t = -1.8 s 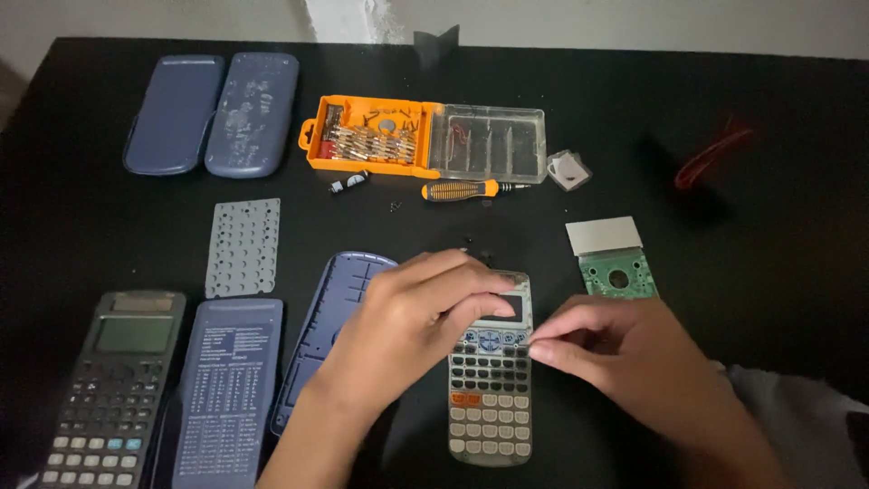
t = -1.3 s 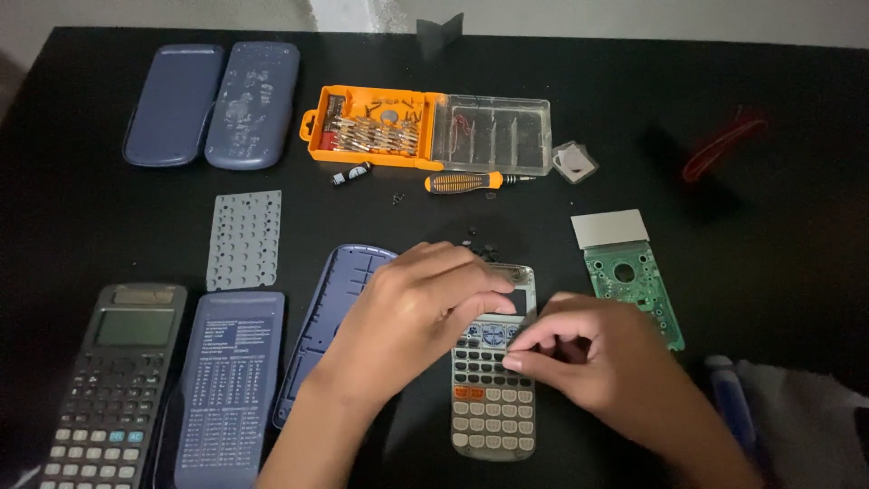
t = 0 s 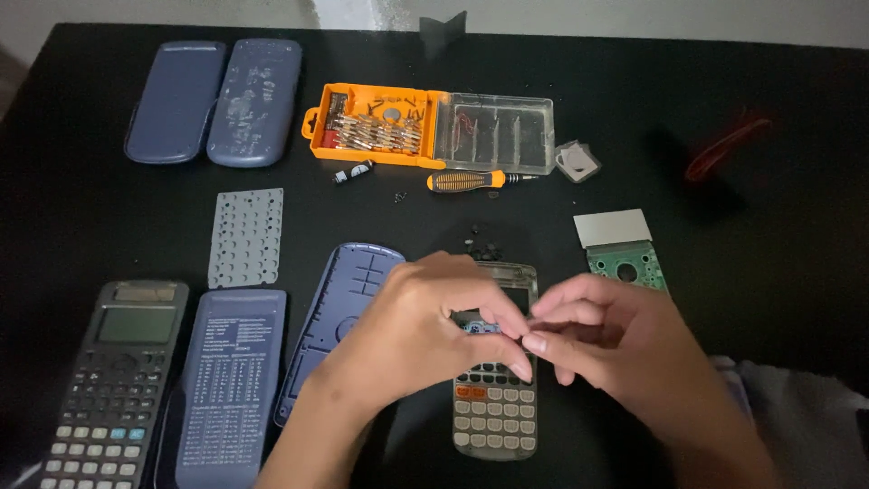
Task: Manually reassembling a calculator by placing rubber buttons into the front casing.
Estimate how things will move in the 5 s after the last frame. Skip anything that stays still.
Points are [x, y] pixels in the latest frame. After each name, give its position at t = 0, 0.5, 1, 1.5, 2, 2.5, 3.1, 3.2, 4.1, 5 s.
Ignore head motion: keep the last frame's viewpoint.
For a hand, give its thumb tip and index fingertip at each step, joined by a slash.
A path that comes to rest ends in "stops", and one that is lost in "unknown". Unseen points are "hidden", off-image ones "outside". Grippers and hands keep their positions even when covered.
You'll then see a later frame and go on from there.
small black calculator button: [525, 333] [530, 327] [519, 332] [503, 346] [506, 343] [495, 346] [502, 345] [501, 343] hidden hidden
left hand: [539, 368]/[530, 346] [526, 348]/[523, 329] [501, 350]/[512, 343] [443, 257]/[476, 224] [430, 279]/[481, 227] [427, 281]/[482, 230] [425, 281]/[480, 235] [427, 279]/[480, 235] [448, 291]/[483, 206] [449, 263]/[479, 240]
right hand: [525, 348]/[527, 323] [536, 331]/[535, 319] [519, 344]/[524, 332] [508, 358]/[502, 342] [506, 359]/[506, 342] [498, 357]/[499, 340] [505, 356]/[506, 340] [504, 352]/[506, 341] [501, 348]/[514, 338] [518, 300]/[516, 267]

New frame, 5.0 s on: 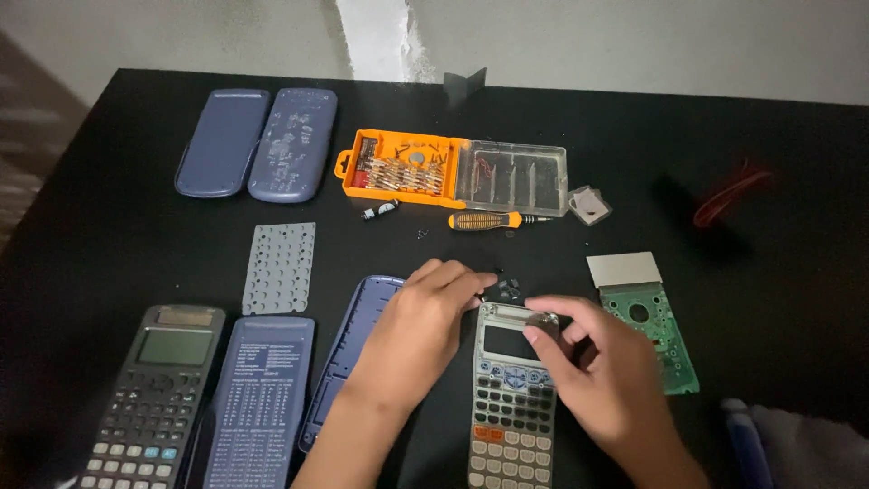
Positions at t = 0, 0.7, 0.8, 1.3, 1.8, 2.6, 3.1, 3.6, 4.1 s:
small black calculator button: hidden hidden hidden [552, 290] [507, 390] [508, 388] hidden hidden hidden
small black calculator button: hidden hidden hidden hidden hidden [508, 305] [522, 341] [524, 345] [519, 348]
left hand: [466, 301]/[494, 279] [451, 277]/[474, 263] [459, 275]/[479, 267] [466, 287]/[489, 280] [489, 296]/[508, 281] [508, 313]/[500, 298] [534, 364]/[516, 344] [534, 370]/[522, 346] [535, 366]/[514, 349]
right hand: [531, 338]/[529, 306] [515, 288]/[530, 277] [530, 287]/[542, 272] [552, 302]/[561, 288] [511, 402]/[509, 392] [509, 403]/[517, 391] [530, 349]/[538, 332] [530, 343]/[536, 335] [515, 364]/[528, 343]

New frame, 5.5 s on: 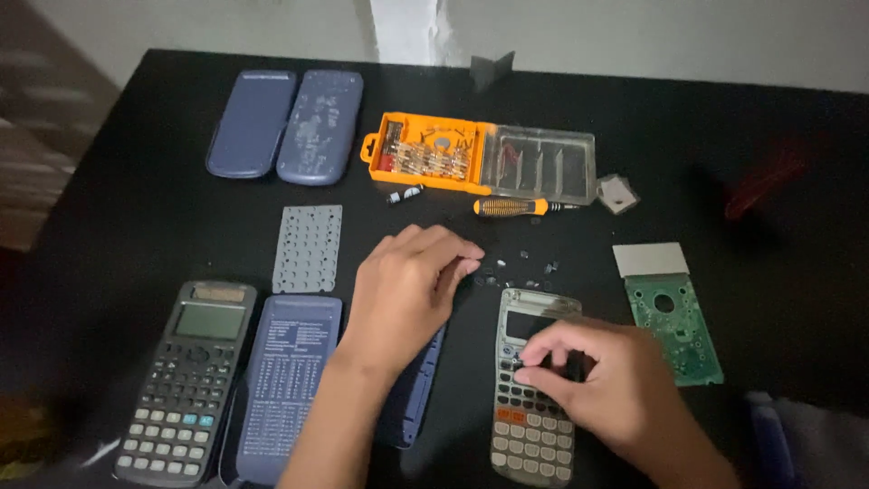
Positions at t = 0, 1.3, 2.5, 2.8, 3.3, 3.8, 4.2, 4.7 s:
small black calculator button: hidden hidden [554, 305] [570, 307] [554, 331] [546, 340] [516, 373] [501, 379]
left hand: [469, 262]/[476, 261] [489, 281]/[502, 269] [548, 314]/[559, 303] [522, 282]/[538, 286] [516, 264]/[525, 263] [500, 253]/[514, 256] [499, 253]/[508, 258] [490, 253]/[507, 257]
right hand: [520, 377]/[522, 365] [585, 293]/[578, 282] [555, 319]/[567, 282] [566, 320]/[570, 296] [552, 344]/[558, 327] [547, 353]/[546, 338] [517, 384]/[513, 371] [502, 391]/[497, 368]

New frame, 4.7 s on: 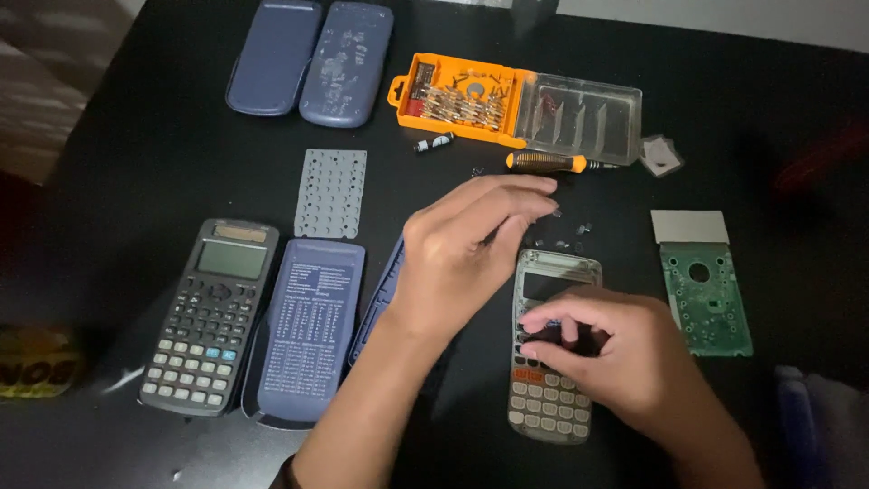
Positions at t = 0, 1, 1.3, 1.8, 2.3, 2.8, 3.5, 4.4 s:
small black calculator button: hidden hidden [586, 261] [582, 266] [587, 267] [559, 339] [550, 354] hidden
left hand: [530, 205]/[549, 210] [537, 210]/[552, 213] [579, 264]/[600, 250] [574, 274]/[602, 228] [586, 281]/[609, 223] [576, 244]/[588, 215] [572, 242]/[585, 224] [501, 254]/[557, 232]
right hand: [523, 352]/[519, 328] [525, 324]/[529, 312] [605, 265]/[608, 235] [589, 278]/[598, 247] [587, 286]/[592, 256] [558, 349]/[557, 346] [555, 357]/[551, 356] [562, 326]/[569, 317]

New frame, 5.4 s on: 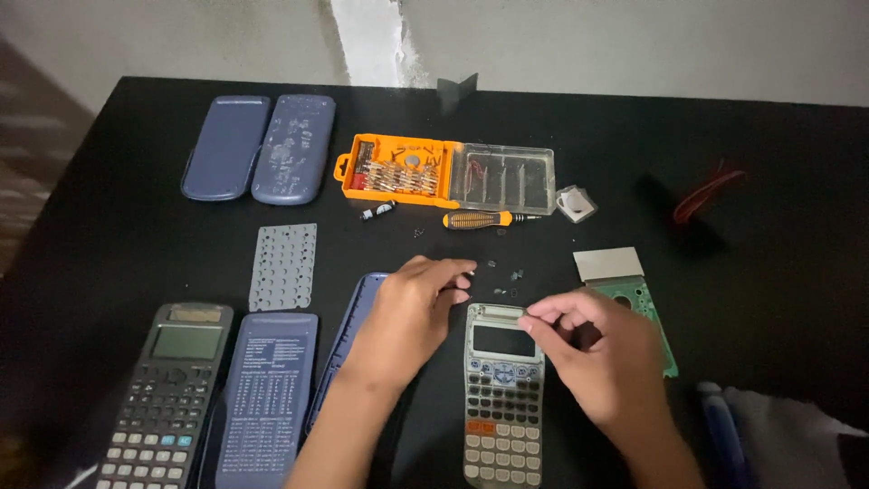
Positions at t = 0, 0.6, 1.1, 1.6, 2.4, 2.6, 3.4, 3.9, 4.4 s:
small black calculator button: [470, 274] [514, 306] [524, 319] [545, 331] [531, 356] [537, 394] [535, 399] hidden hidden
left hand: [448, 294]/[478, 266] [503, 304]/[507, 280] [518, 319]/[526, 287] [494, 282]/[492, 258] [486, 274]/[472, 244] [487, 272]/[474, 247] [483, 270]/[470, 248] [503, 295]/[489, 256] [522, 336]/[514, 299]
right hand: [525, 326]/[532, 317] [520, 321]/[523, 296] [524, 332]/[527, 317] [545, 345]/[542, 330] [536, 372]/[533, 362] [538, 403]/[533, 401] [538, 416]/[532, 400] [523, 392]/[533, 384] [506, 346]/[505, 323]

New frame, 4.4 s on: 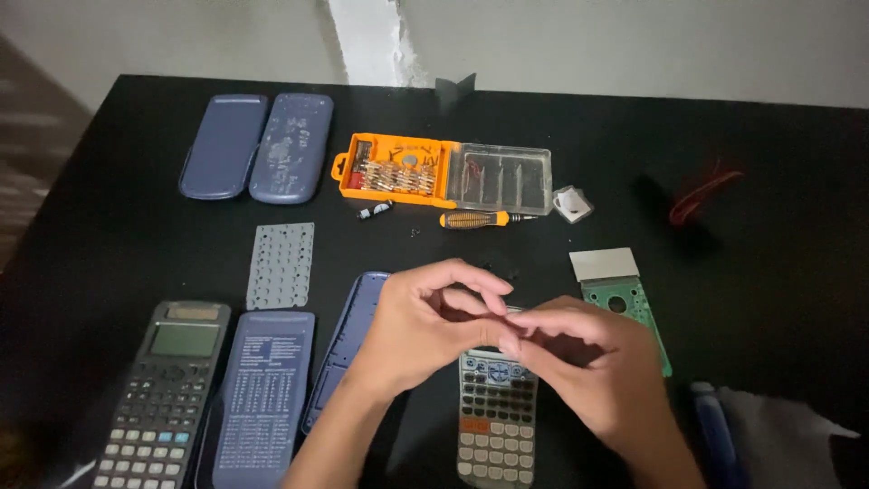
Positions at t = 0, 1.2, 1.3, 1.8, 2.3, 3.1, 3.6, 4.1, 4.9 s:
small black calculator button: [508, 323] [514, 340] [512, 338] [481, 401] [510, 386] [483, 388] [480, 382] [478, 400] hidden
left hand: [517, 336]/[509, 299] [457, 293]/[477, 274] [458, 292]/[476, 275] [454, 291]/[475, 277] [472, 295]/[495, 275] [461, 295]/[481, 283] [460, 297]/[484, 283] [460, 298]/[484, 286] [491, 290]/[493, 279]
right hand: [501, 346]/[500, 323] [507, 352]/[513, 343] [511, 348]/[512, 341] [474, 414]/[480, 404] [513, 396]/[504, 397] [484, 392]/[490, 404] [483, 386]/[483, 384] [478, 408]/[484, 405] [475, 407]/[483, 398]

